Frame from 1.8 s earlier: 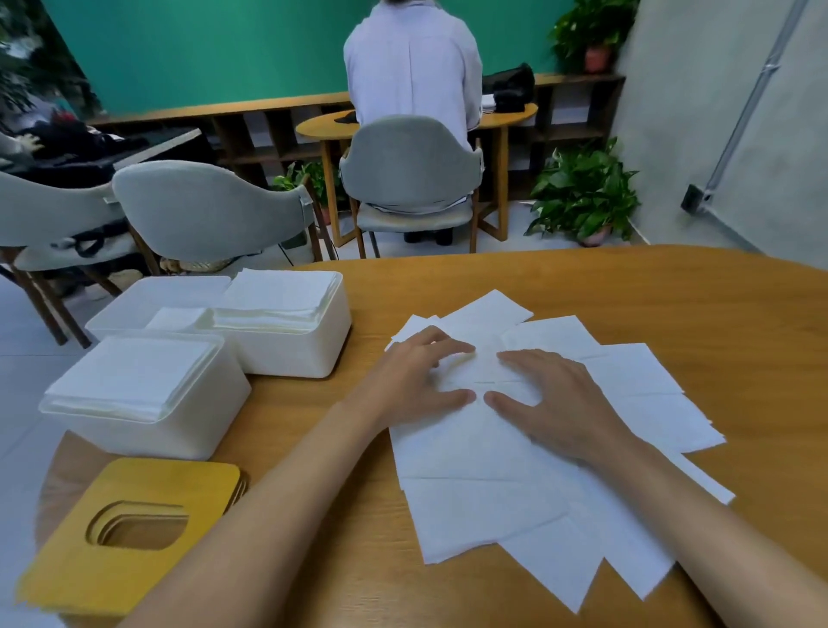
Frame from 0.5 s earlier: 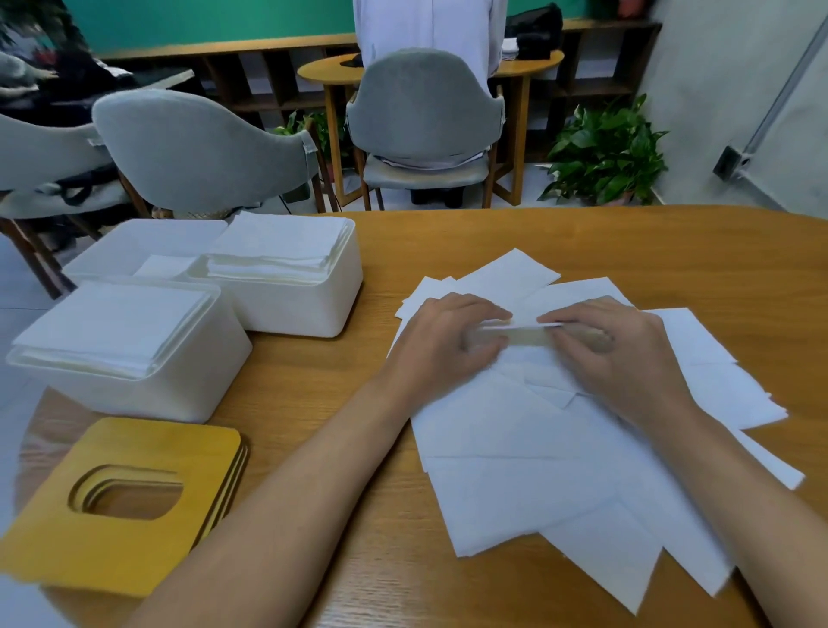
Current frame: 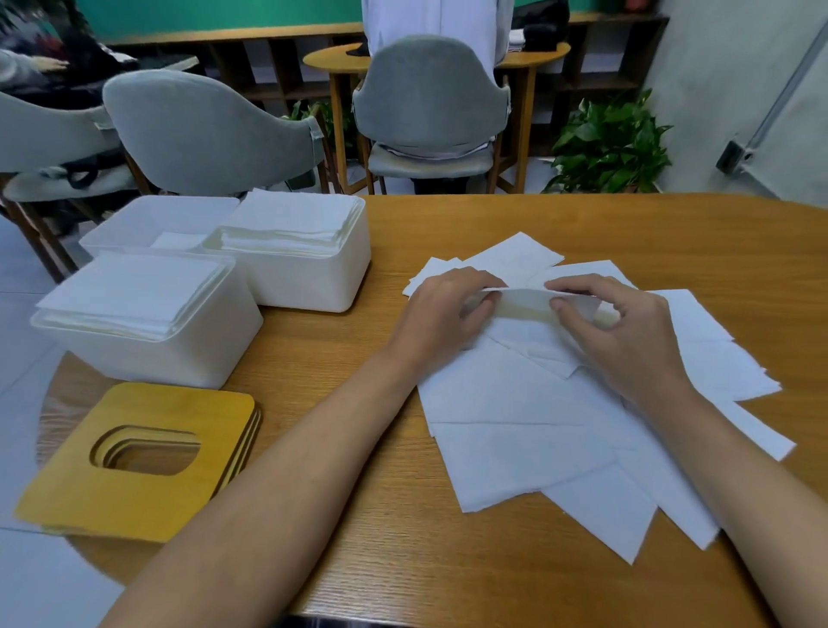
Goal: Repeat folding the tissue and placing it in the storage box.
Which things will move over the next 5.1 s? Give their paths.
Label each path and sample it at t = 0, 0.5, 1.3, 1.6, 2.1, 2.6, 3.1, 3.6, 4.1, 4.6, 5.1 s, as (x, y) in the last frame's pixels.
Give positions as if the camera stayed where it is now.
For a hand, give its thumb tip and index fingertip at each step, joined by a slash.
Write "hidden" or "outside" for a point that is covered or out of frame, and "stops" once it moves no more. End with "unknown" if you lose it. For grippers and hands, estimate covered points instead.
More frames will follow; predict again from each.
stack of white tissues: (533, 299) (537, 286) (565, 275) (564, 267) (582, 286) (583, 284) (521, 318) (538, 302) (558, 289) (546, 301) (525, 317)
white tissue: hidden (528, 344) (570, 334) (564, 326) (511, 293) (521, 302) hidden hidden hidden hidden hidden
white tissue: hidden hidden hidden hidden (512, 373) (512, 373) (512, 373) (512, 373) (517, 375) (527, 319) hidden
left hand: (487, 290)/(494, 283) (492, 276)/(494, 264) (550, 363)/(552, 329) (520, 316)/(536, 311) (486, 278)/(493, 270) (500, 289)/(500, 268) (502, 293)/(495, 258) (509, 305)/(493, 282) (533, 372)/(519, 348) (508, 304)/(502, 274) (507, 296)/(493, 277)
right hand: (558, 304)/(550, 289) (562, 298)/(583, 258) (599, 286)/(577, 276) (589, 279)/(570, 275) (570, 290)/(566, 288) (598, 290)/(574, 286) (548, 302)/(538, 289) (571, 296)/(572, 259) (575, 288)/(562, 275) (550, 307)/(541, 280) (551, 306)/(558, 244)

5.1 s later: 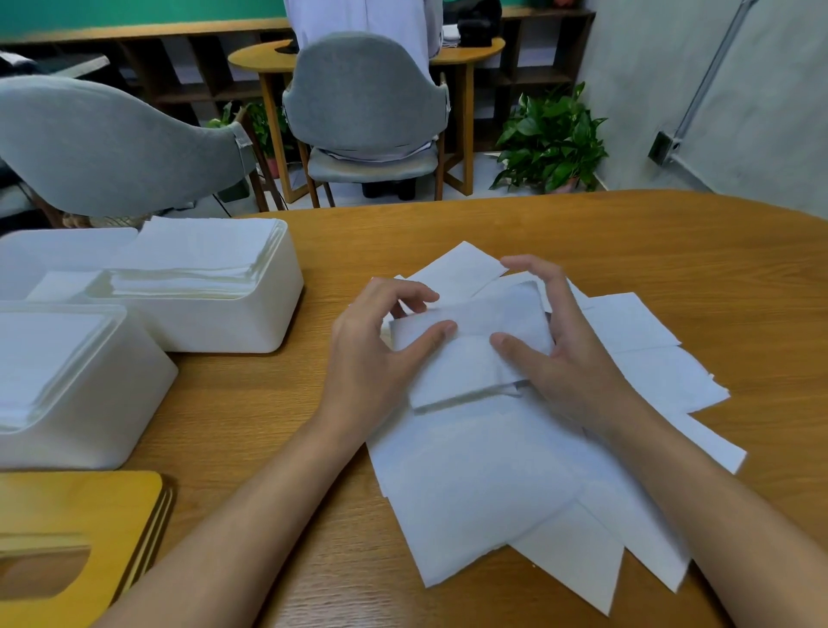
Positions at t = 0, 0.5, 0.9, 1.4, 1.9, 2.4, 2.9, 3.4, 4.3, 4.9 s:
stack of white tissues: (471, 347) (502, 312) (491, 318) (514, 324) (464, 368) (483, 330) (506, 311) (493, 307) (472, 336) (504, 307)
white tissue: (476, 479) (476, 479) (482, 485) (467, 367) hidden hidden hidden hidden hidden hidden
white tissue: hidden hidden hidden (516, 450) (516, 450) (516, 450) (516, 450) (482, 400) hidden hidden
left hand: (450, 325)/(433, 304) (512, 460)/(488, 407) (511, 449)/(500, 433) (460, 342)/(447, 295) (458, 332)/(444, 293) (450, 325)/(432, 291) (489, 422)/(466, 391) (464, 381)/(452, 367) (440, 305)/(421, 271) (453, 329)/(429, 277)
right hand: (497, 331)/(499, 265) (534, 310)/(509, 292) (525, 318)/(499, 303) (500, 321)/(494, 318) (481, 351)/(478, 269) (510, 315)/(507, 280) (538, 319)/(511, 292) (522, 305)/(501, 298) (494, 325)/(514, 243) (522, 308)/(561, 227)

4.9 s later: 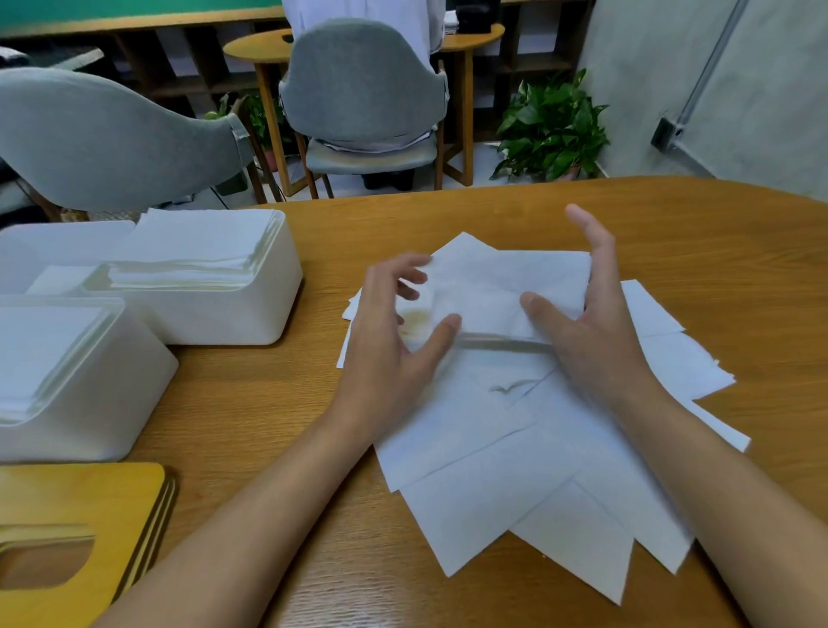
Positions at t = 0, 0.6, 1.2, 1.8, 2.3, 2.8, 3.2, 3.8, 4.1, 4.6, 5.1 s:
stack of white tissues: (505, 295) (508, 293) (499, 305) (484, 320) (501, 301) (503, 296) (519, 292) (468, 348) (467, 351) (483, 318) (501, 302)
white tissue: (472, 388) (504, 361) (482, 322) hidden hidden hidden hidden hidden hidden hidden hidden
white tissue: hidden hidden (456, 426) (456, 426) (456, 426) (460, 415) (461, 358) hidden hidden hidden hidden
left hand: (453, 318)/(429, 266) (484, 347)/(484, 343) (415, 285)/(419, 295) (442, 298)/(424, 260) (466, 341)/(437, 287) (476, 370)/(468, 365) (460, 322)/(447, 289) (459, 313)/(441, 270) (460, 312)/(440, 272) (452, 308)/(420, 260) (519, 424)/(505, 389)
right hand: (524, 296)/(562, 214) (533, 299)/(572, 207) (555, 258)/(542, 216) (509, 309)/(534, 223) (533, 299)/(512, 271) (526, 295)/(508, 273) (502, 312)/(497, 304) (485, 334)/(487, 250) (480, 336)/(488, 242) (497, 316)/(512, 238) (532, 309)/(510, 283)

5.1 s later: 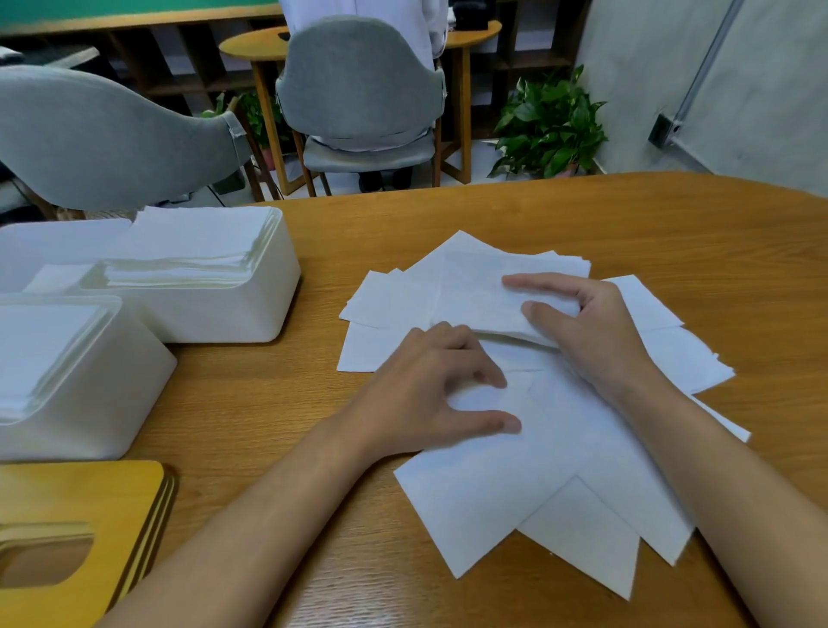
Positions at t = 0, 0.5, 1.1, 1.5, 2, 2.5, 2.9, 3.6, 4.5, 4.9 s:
stack of white tissues: (498, 298) (491, 307) (510, 301) (536, 312) (466, 350) (478, 308) (504, 288) (487, 289) (537, 259) (469, 315)
white tissue: (485, 486) (483, 478) (454, 382) (468, 348) hidden hidden hidden hidden hidden hidden
white tissue: hidden hidden hidden hidden hidden (486, 404) (486, 404) (454, 337) (457, 301) hidden
left hand: (516, 420)/(503, 385) (510, 414)/(511, 382) (458, 319)/(457, 297) (449, 313)/(447, 279) (462, 316)/(444, 272) (448, 309)/(414, 250) (495, 433)/(487, 390) (461, 324)/(463, 343) (428, 288)/(425, 284) (440, 297)/(435, 304)
right hand: (529, 305)/(507, 279) (512, 305)/(496, 288) (488, 322)/(484, 317) (505, 299)/(507, 279) (478, 334)/(485, 241) (497, 311)/(496, 247) (534, 301)/(513, 268) (502, 308)/(486, 298) (516, 296)/(521, 296) (486, 321)/(501, 234)

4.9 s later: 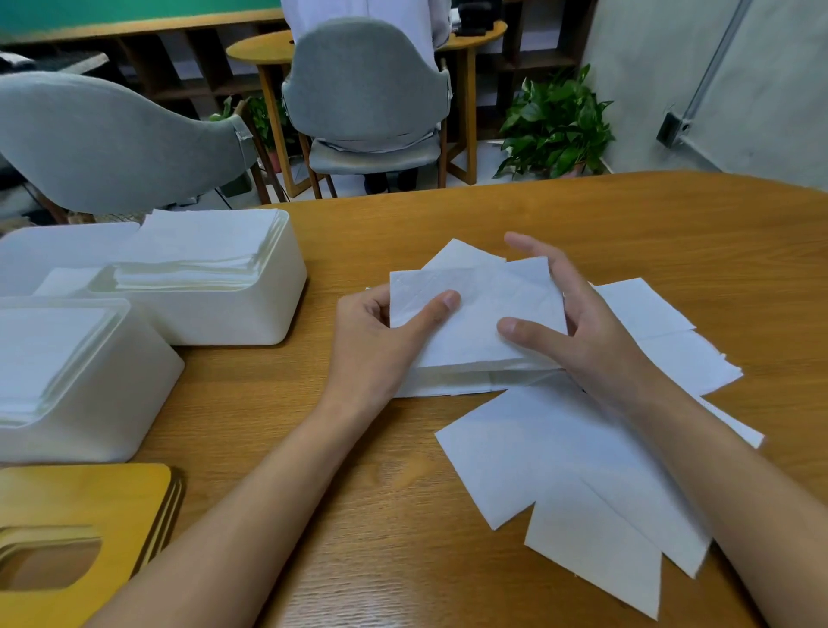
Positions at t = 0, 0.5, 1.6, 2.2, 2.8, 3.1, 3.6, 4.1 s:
stack of white tissues: (479, 317) (479, 322) (527, 275) (501, 276) (517, 260) (496, 304) (484, 317) (484, 321)
white tissue: hidden hidden (448, 345) (475, 334) (482, 303) (488, 309) hidden hidden
left hand: (448, 299)/(444, 306) (456, 309)/(446, 304) (474, 357)/(456, 339) (457, 321)/(453, 328) (472, 316)/(442, 276) (454, 299)/(428, 256) (448, 293)/(414, 248) (464, 308)/(424, 242)
right hand: (496, 323)/(511, 235) (500, 313)/(522, 220) (554, 290)/(535, 259) (512, 333)/(500, 266) (517, 299)/(520, 301) (521, 309)/(510, 293) (513, 308)/(508, 253) (506, 328)/(485, 304)

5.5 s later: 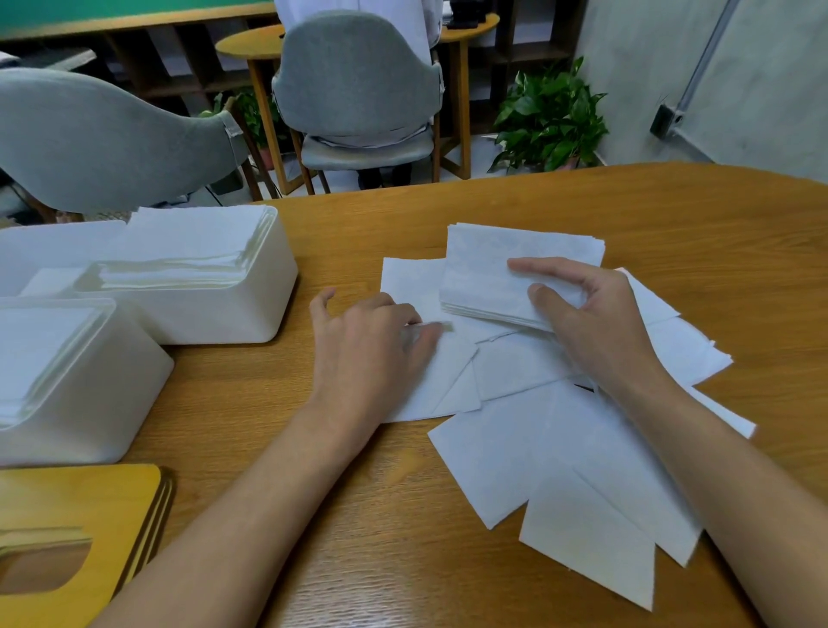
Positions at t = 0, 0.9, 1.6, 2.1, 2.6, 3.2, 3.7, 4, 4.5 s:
stack of white tissues: (511, 274) (516, 243) (482, 291) (478, 292) (529, 268) (503, 262) (478, 263) (463, 311) (476, 313)
white tissue: (417, 295) (473, 302) hidden hidden hidden hidden hidden hidden hidden
white tissue: hidden hidden hidden (404, 384) (400, 351) (451, 334) (459, 315) hidden hidden
left hand: (427, 316)/(414, 332) (410, 280)/(412, 270) (419, 280)/(408, 292) (427, 291)/(414, 265) (420, 308)/(407, 286) (436, 299)/(435, 295) (433, 296)/(420, 285) (432, 292)/(417, 276) (454, 318)/(428, 244)
right hand: (538, 286)/(512, 261) (569, 232)/(508, 261) (503, 292)/(495, 243) (501, 295)/(506, 218) (551, 281)/(531, 252) (531, 257)/(498, 266) (498, 292)/(485, 277) (485, 304)/(502, 213) (504, 315)/(526, 211)

